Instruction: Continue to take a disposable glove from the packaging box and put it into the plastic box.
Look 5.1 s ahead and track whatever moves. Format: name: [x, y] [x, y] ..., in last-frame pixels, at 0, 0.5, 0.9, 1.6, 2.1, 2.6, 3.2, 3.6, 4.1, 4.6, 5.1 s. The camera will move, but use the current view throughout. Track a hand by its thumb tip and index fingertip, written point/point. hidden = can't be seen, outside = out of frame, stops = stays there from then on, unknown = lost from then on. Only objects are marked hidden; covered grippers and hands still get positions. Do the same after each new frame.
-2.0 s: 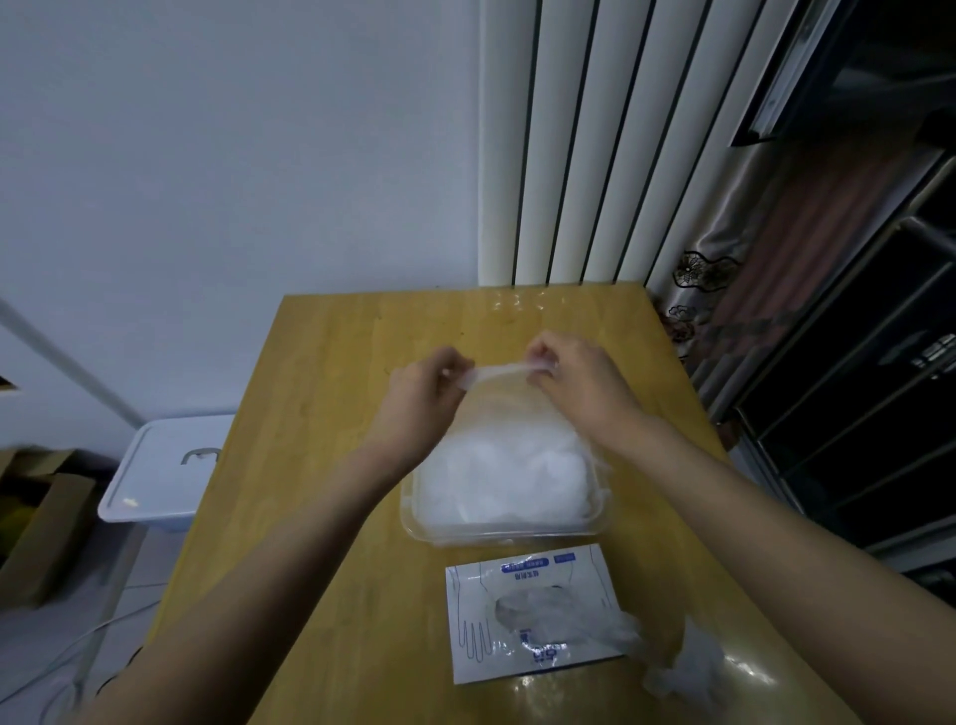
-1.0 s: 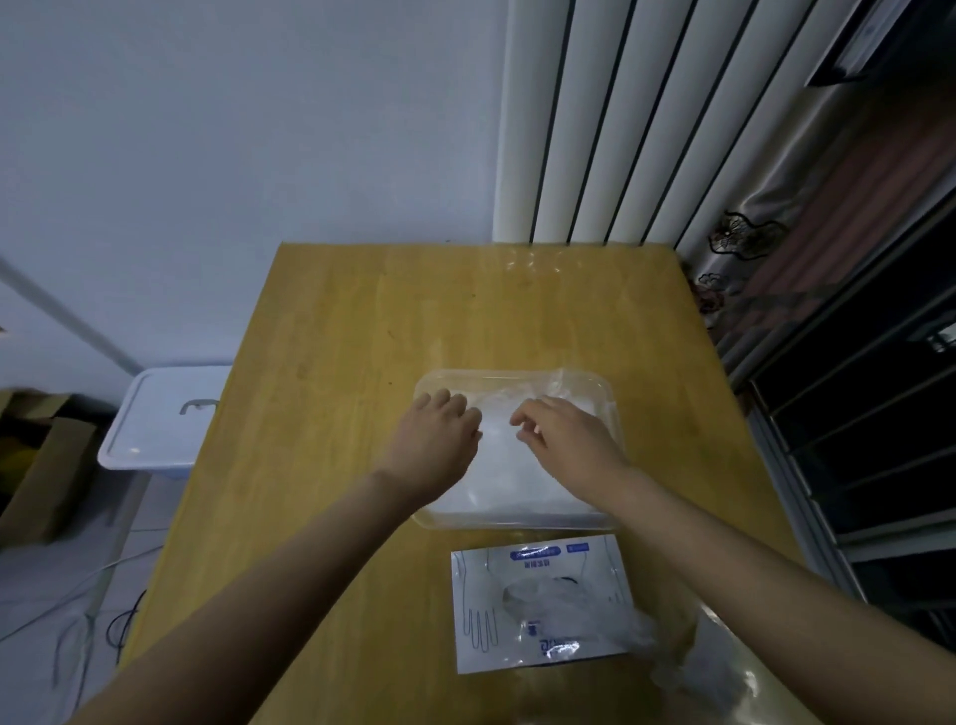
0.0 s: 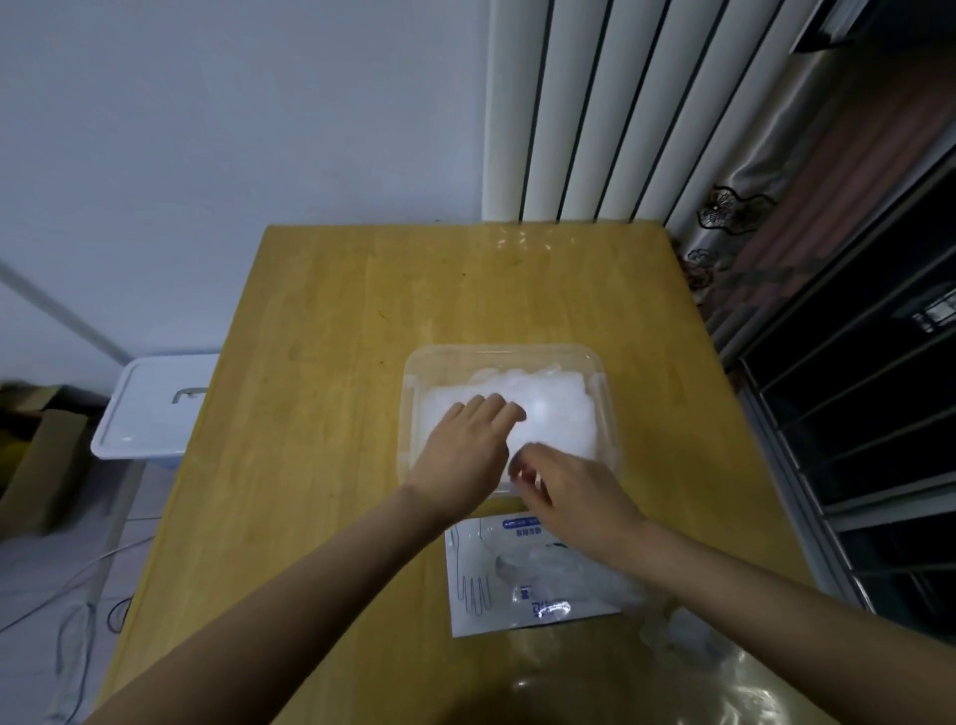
clear disposable glove: hidden [562, 568] [570, 568] [578, 490] [544, 471] [527, 453] [526, 338] [506, 400] [506, 415] [500, 431] [506, 430]
left hand: [486, 443]/[516, 422] [519, 608]/[535, 521] [519, 610]/[528, 517] [563, 500]/[557, 454] [499, 453]/[502, 445] [497, 429]/[491, 427] [469, 346]/[473, 305] [479, 434]/[453, 429] [480, 418]/[490, 386] [453, 463]/[481, 410] [476, 402]/[488, 381]
right hand: [512, 473]/[511, 469] [573, 543]/[572, 546] [578, 492]/[579, 510] [597, 385]/[605, 424] [576, 407]/[579, 373] [559, 392]/[549, 395] [590, 331]/[575, 333] [543, 441]/[517, 444] [509, 414]/[494, 387] [539, 459]/[506, 406] [517, 397]/[508, 387]

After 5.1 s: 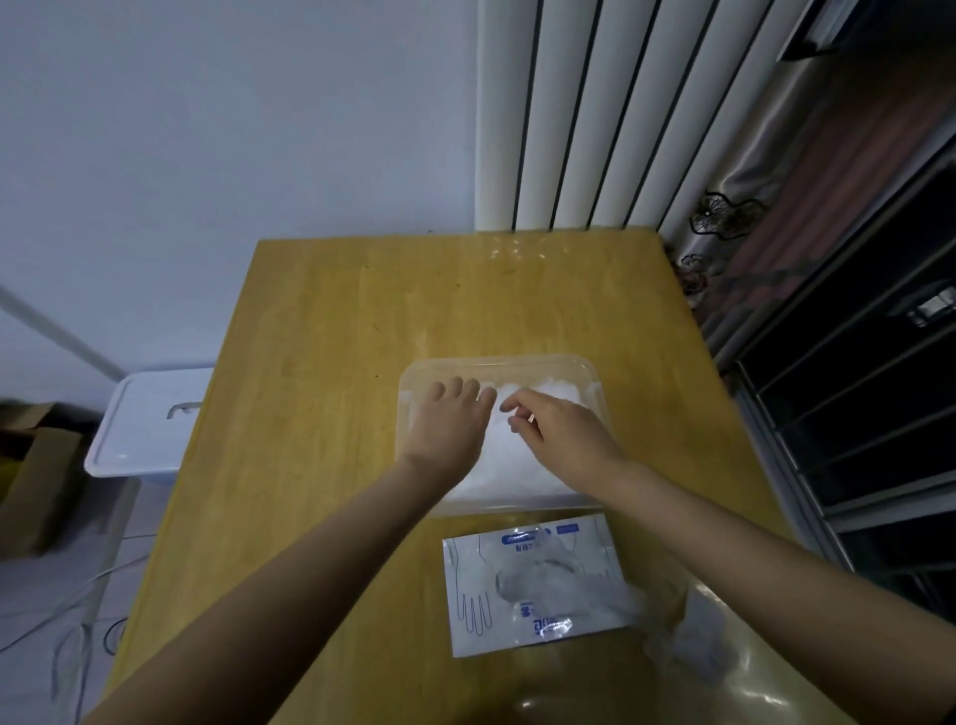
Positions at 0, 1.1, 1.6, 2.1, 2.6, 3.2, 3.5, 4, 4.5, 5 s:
clear disposable glove: hidden [554, 531] [565, 482] [538, 478] [515, 462] [531, 453] [517, 449] [508, 400] [493, 424] [499, 445]
left hand: [472, 416]/[484, 394] [520, 602]/[517, 533] [553, 487]/[522, 428] [500, 452]/[504, 480] [446, 429]/[459, 444] [500, 438]/[509, 437] [505, 365]/[512, 365] [444, 444]/[458, 441] [462, 429]/[472, 410] [454, 485]/[481, 419]
right hand: [513, 412]/[503, 401] [583, 459]/[582, 471] [573, 432]/[588, 455] [588, 408]/[597, 386] [568, 453]/[577, 418] [547, 467]/[573, 393] [547, 400]/[529, 389] [545, 444]/[500, 421] [494, 458]/[467, 418] [538, 470]/[505, 421]

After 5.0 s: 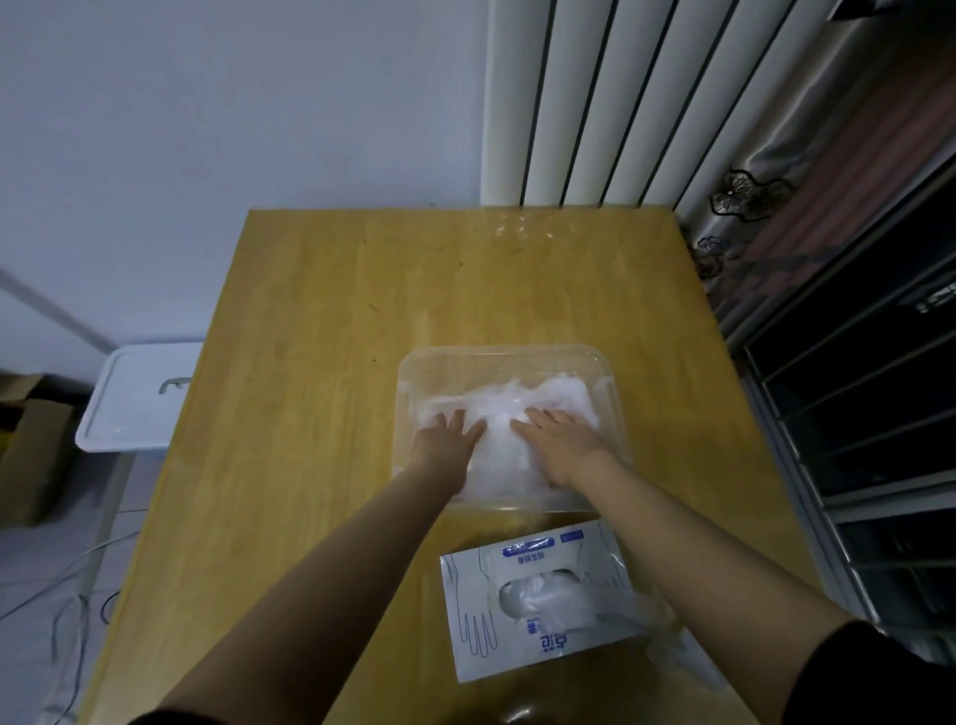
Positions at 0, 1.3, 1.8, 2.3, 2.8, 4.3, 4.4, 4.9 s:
clear disposable glove: hidden [541, 584] [531, 582] [526, 574] [515, 558] [525, 563] [526, 562] [563, 521]
white and blue glove packaging box: [539, 598] [538, 601] [515, 583] [517, 592] [517, 592] [517, 592] [518, 594] [515, 602]
left hand: [454, 478]/[483, 408] [510, 640]/[531, 534] [486, 619]/[500, 543] [511, 558]/[521, 538] [508, 548]/[490, 566] [513, 559]/[510, 533] [508, 556]/[503, 531] [524, 571]/[523, 532]
right hand: [543, 463]/[508, 411] [546, 568]/[556, 563] [532, 543]/[535, 552] [539, 544]/[541, 570] [556, 567]/[553, 578] [525, 537]/[537, 554] [527, 533]/[534, 544] [590, 412]/[592, 437]

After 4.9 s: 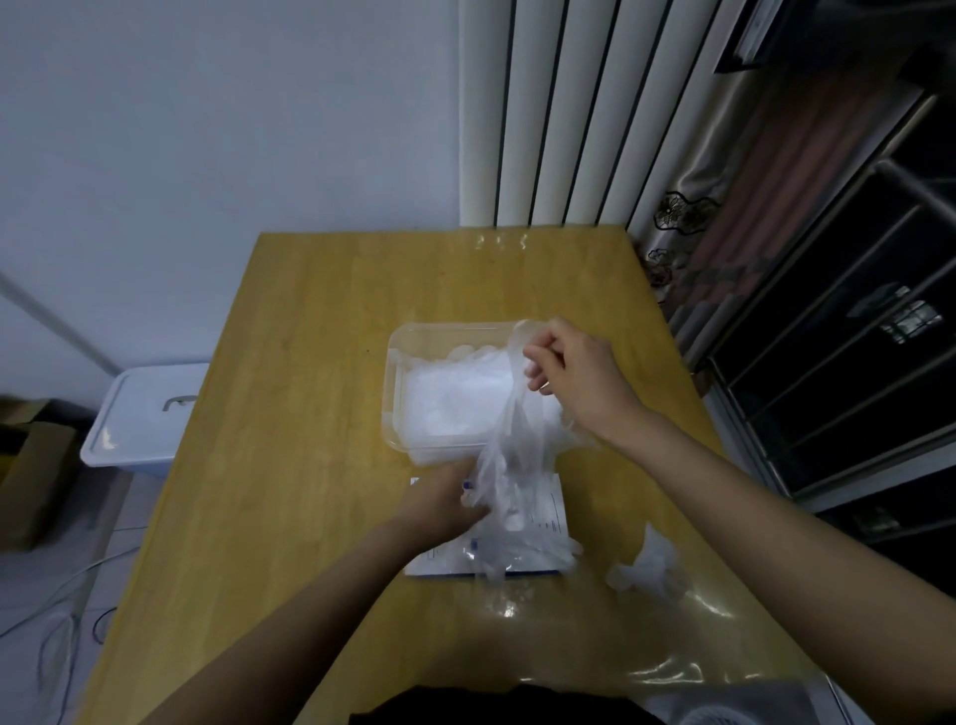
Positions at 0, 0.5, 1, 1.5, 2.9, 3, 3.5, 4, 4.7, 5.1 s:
clear disposable glove: [518, 433] [495, 421] [485, 401] [487, 381] [479, 291] [476, 323] [479, 371] [475, 389] [481, 394] [481, 394]
left hand: [493, 495]/[493, 467] [451, 388]/[459, 403] [477, 355]/[469, 353] [459, 386]/[452, 370] [413, 308]/[425, 282] [406, 334]/[428, 309] [440, 368]/[429, 373] [445, 406]/[448, 368] [446, 407]/[444, 389] [488, 450]/[507, 442]
right hand: [535, 345]/[533, 357] [529, 350]/[525, 353] [508, 373]/[503, 387] [518, 360]/[528, 387] [531, 306]/[494, 302] [532, 359]/[486, 354] [467, 413]/[458, 410] [470, 401]/[445, 369] [495, 390]/[483, 358] [494, 539]/[479, 497]

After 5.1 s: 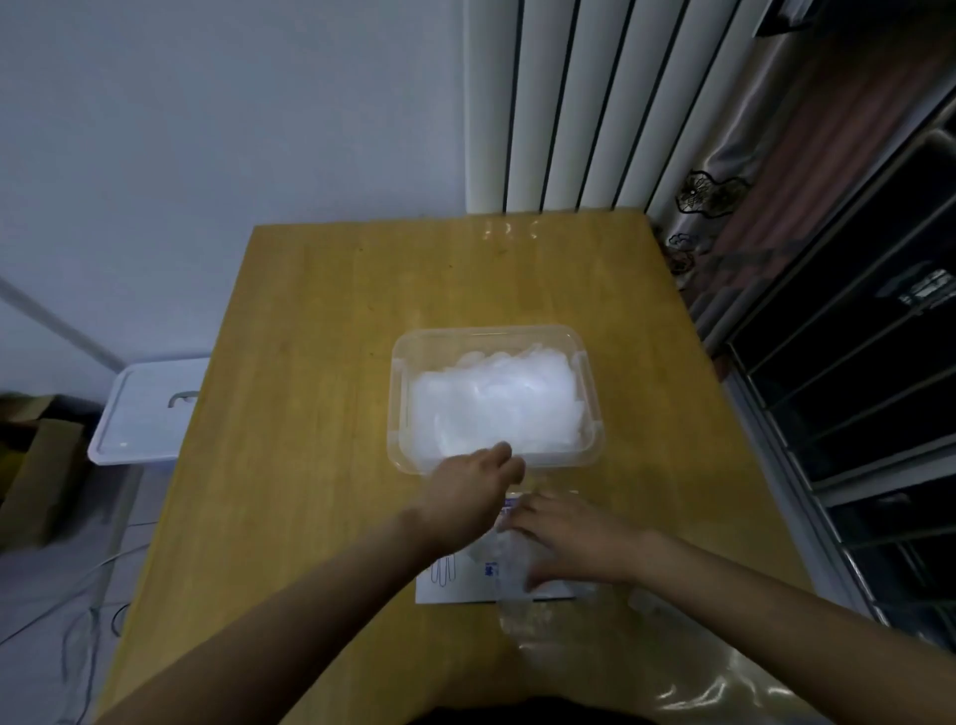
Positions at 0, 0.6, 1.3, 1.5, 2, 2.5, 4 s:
clear disposable glove: [520, 561] [516, 542] [542, 471] [551, 442] [537, 467] [539, 489] [572, 398]
clear disposable glove: hidden hidden hidden [518, 531] [516, 543] [478, 550] [478, 550]
left hand: [504, 475]/[524, 465] [476, 572]/[490, 501] [480, 571]/[492, 495] [475, 571]/[489, 493] [516, 458]/[513, 430] [501, 484]/[492, 494] [555, 423]/[516, 358]
right hand: [512, 571]/[494, 522] [522, 506]/[524, 521] [572, 410]/[564, 427] [582, 372]/[580, 385] [547, 416]/[551, 440] [559, 426]/[552, 443] [560, 353]/[562, 366]

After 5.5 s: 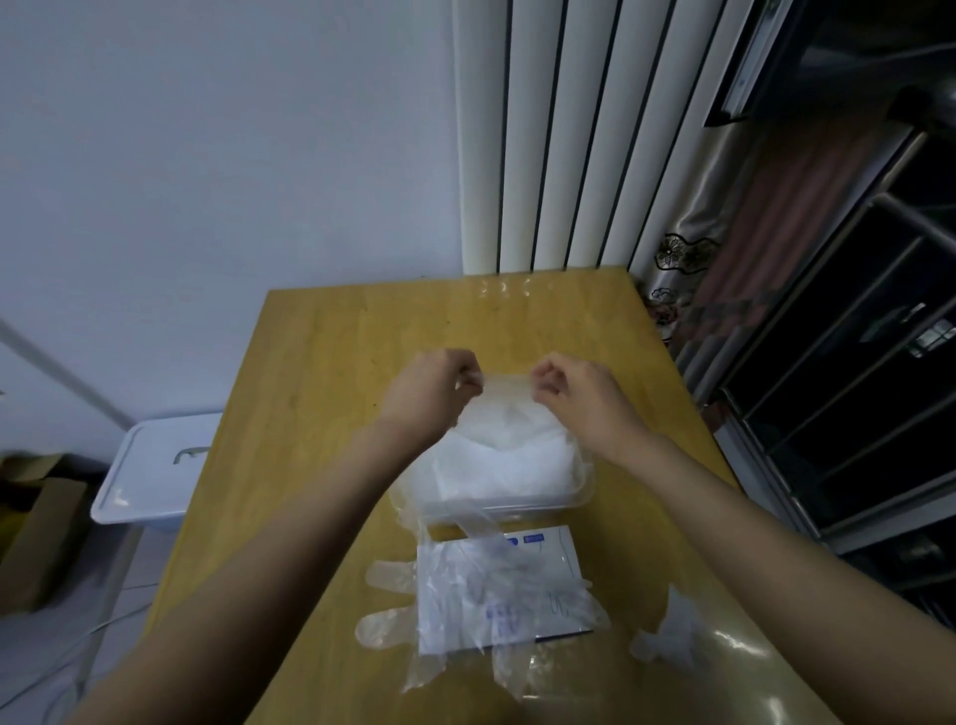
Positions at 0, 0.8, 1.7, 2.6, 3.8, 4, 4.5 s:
clear disposable glove: [497, 433] [495, 426] [486, 456] [491, 442] hidden hidden hidden
clear disposable glove: [463, 598] [463, 598] [463, 598] [461, 597] [491, 490] [499, 470] [498, 463]
left hand: [475, 379]/[479, 383] [417, 440]/[449, 437] [443, 489]/[467, 438] [473, 505]/[488, 503] [456, 449]/[453, 463] [438, 455]/[436, 444] [503, 386]/[494, 371]
right hand: [531, 390]/[526, 378] [515, 468]/[477, 456] [520, 460]/[496, 430] [477, 531]/[482, 507] [522, 447]/[520, 452] [536, 405]/[531, 409] [511, 390]/[516, 392]

